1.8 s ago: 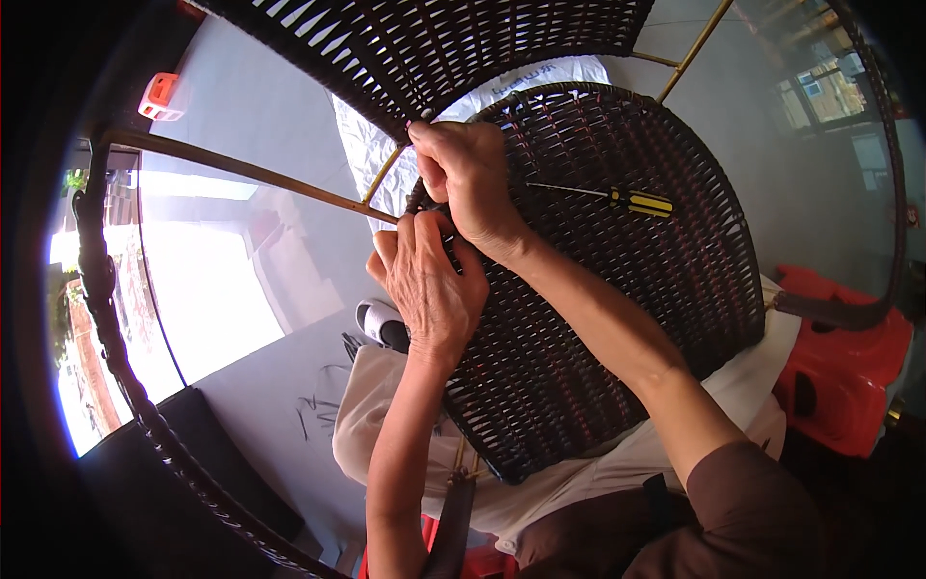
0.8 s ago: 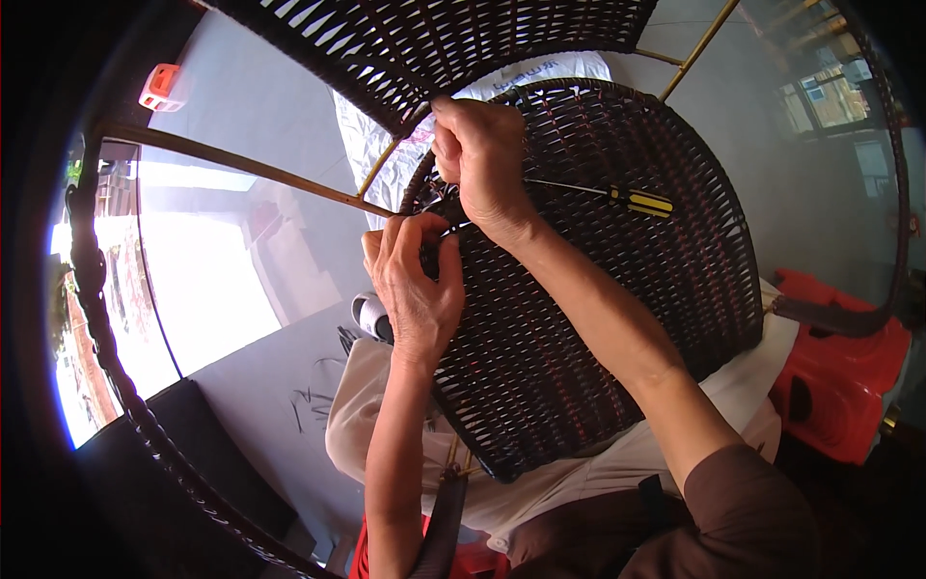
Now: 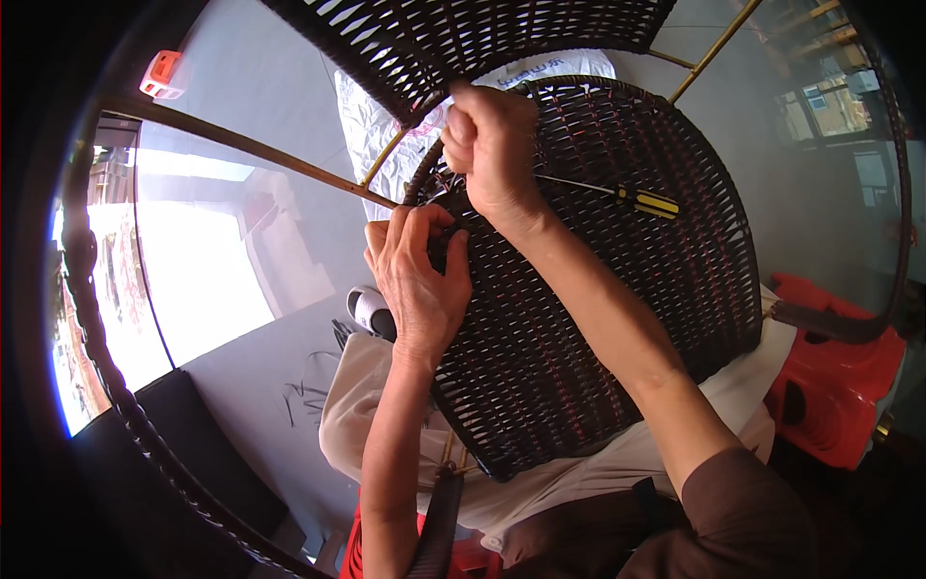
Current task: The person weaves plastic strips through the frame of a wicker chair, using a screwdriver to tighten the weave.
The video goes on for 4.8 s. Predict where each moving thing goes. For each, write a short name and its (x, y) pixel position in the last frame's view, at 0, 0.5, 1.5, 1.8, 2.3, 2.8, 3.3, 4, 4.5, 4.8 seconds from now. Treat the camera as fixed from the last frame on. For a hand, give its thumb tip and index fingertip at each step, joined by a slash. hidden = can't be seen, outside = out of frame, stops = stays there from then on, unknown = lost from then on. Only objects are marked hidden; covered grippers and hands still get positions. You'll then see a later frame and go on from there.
dark brown wicker chair: (586, 214) (589, 211) (585, 212) (584, 213) (583, 216) (583, 232) (589, 232) (570, 220) (563, 204) (563, 207)
dark plastic weaving strip: (454, 91) (455, 86) (482, 74) (425, 101) (411, 121) (427, 72) (419, 130) (434, 112) (387, 117) (397, 110)
left hand: (455, 237)/(443, 224) (455, 237)/(442, 225) (447, 230)/(444, 226) (447, 227)/(445, 222) (435, 242)/(442, 225) (427, 208)/(429, 173) (436, 164)/(434, 169) (431, 273)/(440, 270) (436, 283)/(446, 291) (431, 281)/(442, 276)
right hand: (450, 92)/(471, 146) (446, 86)/(461, 146) (483, 72)/(503, 120) (431, 103)/(459, 166) (418, 113)/(453, 183) (427, 75)/(420, 135) (483, 135)/(475, 114) (437, 109)/(449, 160) (398, 156)/(449, 186) (410, 152)/(439, 180)

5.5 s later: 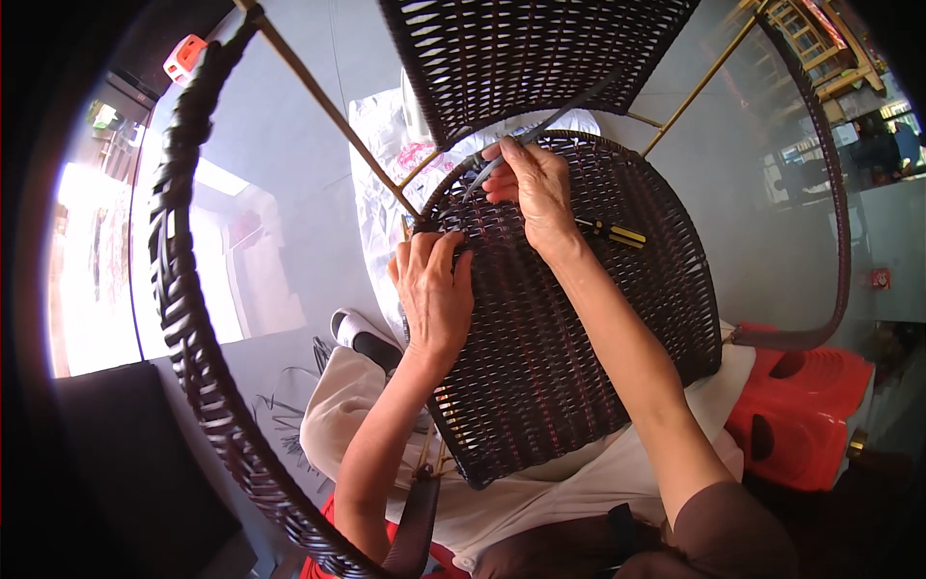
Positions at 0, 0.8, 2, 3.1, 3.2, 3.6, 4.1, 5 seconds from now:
dark plastic weaving strip: (524, 139) (505, 126) (464, 160) (449, 158) (452, 158) (464, 157) (464, 162) (453, 169)
left hand: (464, 254)/(457, 237) (460, 267)/(456, 241) (409, 188)/(416, 180) (441, 119)/(433, 142) (446, 118)/(442, 139) (474, 96)/(478, 118) (462, 113)/(471, 122) (453, 150)/(459, 170)
right hand: (501, 138)/(484, 156) (525, 123)/(522, 168) (489, 129)/(475, 135) (508, 244)/(512, 203) (508, 248)/(507, 206) (509, 248)/(503, 208) (510, 241)/(503, 209) (505, 242)/(502, 207)

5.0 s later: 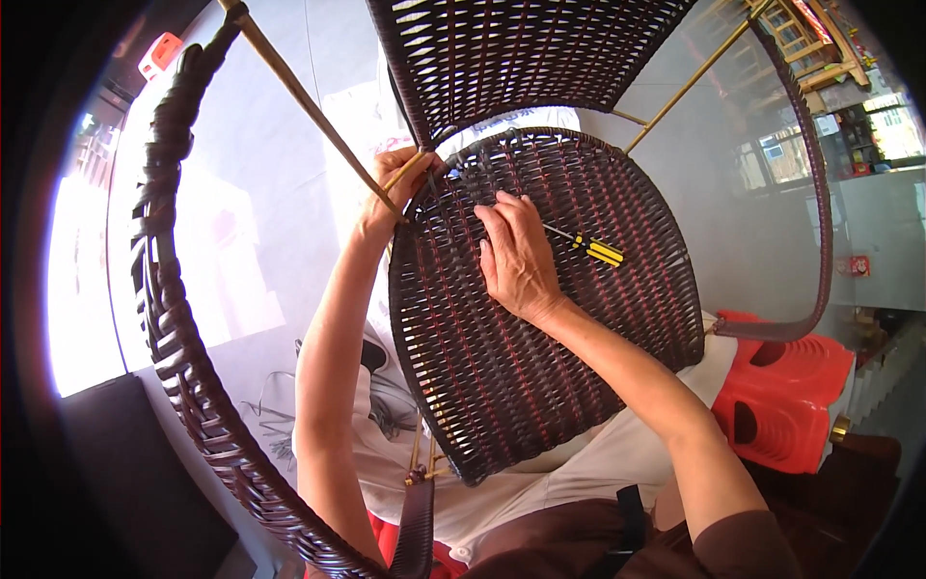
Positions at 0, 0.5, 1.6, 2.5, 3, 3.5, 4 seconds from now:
dark plastic weaving strip: (433, 168) (384, 103) (488, 271) (490, 298) (464, 289) (450, 244) (438, 214)
left hand: (431, 148)/(438, 167) (305, 236)/(327, 229) (336, 481)/(327, 466) (488, 314)/(500, 312) (451, 329)/(468, 322) (435, 205)/(439, 214) (431, 209)/(438, 218)
right hand: (486, 241)/(483, 206) (485, 233)/(482, 203) (493, 284)/(481, 284) (506, 318)/(497, 306) (449, 243)/(435, 225) (459, 296)/(454, 289) (565, 241)/(573, 221)

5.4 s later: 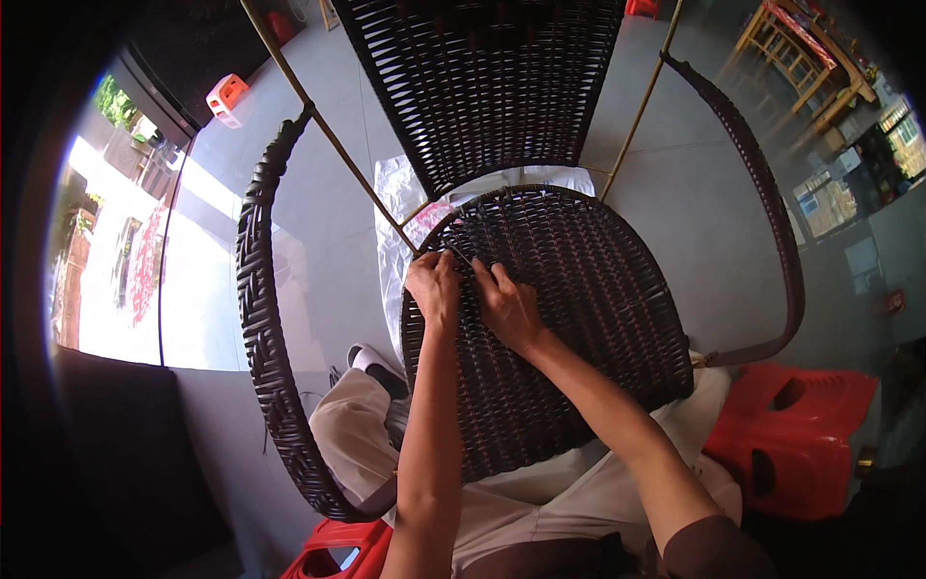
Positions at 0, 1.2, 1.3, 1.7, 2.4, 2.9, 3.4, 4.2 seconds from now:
yellow and black screwdriver: (479, 272) (479, 273) (479, 273) (476, 272) (476, 270) (473, 269) (476, 268) (469, 244)
left hand: (446, 251)/(452, 264) (428, 246)/(436, 258) (427, 247)/(436, 259) (423, 249)/(433, 261) (442, 242)/(441, 250) (435, 249)/(433, 252) (436, 254)/(436, 257) (437, 257)/(437, 259)
right hand: (490, 287)/(478, 260) (480, 285)/(475, 262) (481, 286)/(475, 263) (483, 291)/(473, 264) (479, 290)/(473, 265) (478, 291)/(471, 264) (481, 286)/(475, 265) (478, 251)/(481, 252)

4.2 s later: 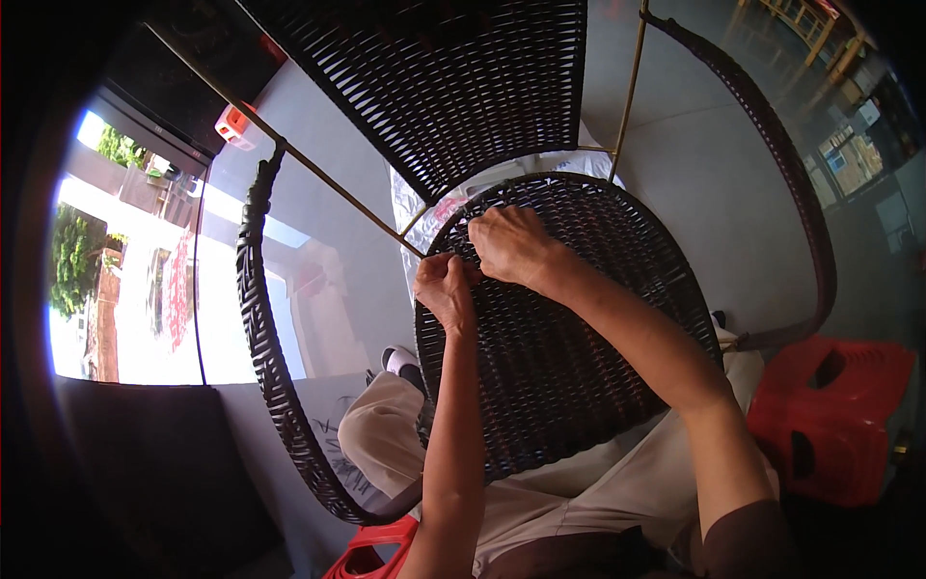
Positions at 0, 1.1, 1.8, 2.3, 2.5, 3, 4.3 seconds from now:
yellow and black screwdriver: (475, 243) (467, 245) (485, 263) (487, 264) (486, 266) (484, 268) (476, 269)
left hand: (451, 256)/(452, 258) (457, 257)/(458, 260) (457, 258)/(458, 258) (454, 254)/(456, 255) (449, 254)/(450, 254) (445, 248)/(450, 251) (440, 258)/(433, 261)
right hand: (488, 247)/(492, 248) (489, 247)/(489, 247) (504, 287)/(493, 254) (504, 287)/(492, 255) (505, 288)/(492, 258) (497, 288)/(486, 260) (488, 292)/(478, 263)

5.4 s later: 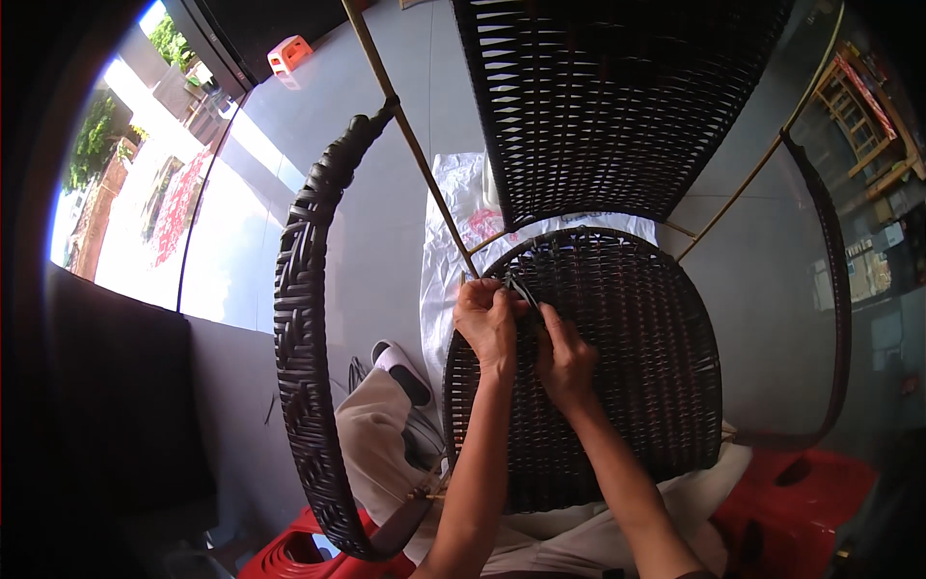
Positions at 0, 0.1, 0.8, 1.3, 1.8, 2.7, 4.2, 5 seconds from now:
yellow and black screwdriver: (537, 307) (537, 308) (538, 308) (539, 315) (538, 312) (555, 289) (582, 356) (586, 348)
dark plastic weaving strip: (514, 287) (514, 286) (515, 284) (514, 284) (517, 281) (521, 273) stops
left hand: (499, 287)/(497, 287) (498, 288)/(496, 289) (496, 281)/(493, 283) (507, 290)/(507, 297) (504, 281)/(507, 290) (505, 279)/(511, 293) (504, 278)/(512, 287) (511, 266)/(514, 281)
right hand: (545, 331)/(545, 304) (546, 330)/(544, 304) (545, 328)/(546, 301) (542, 325)/(545, 301) (543, 324)/(545, 304) (558, 294)/(554, 284) (578, 364)/(582, 342) (578, 350)/(582, 330)

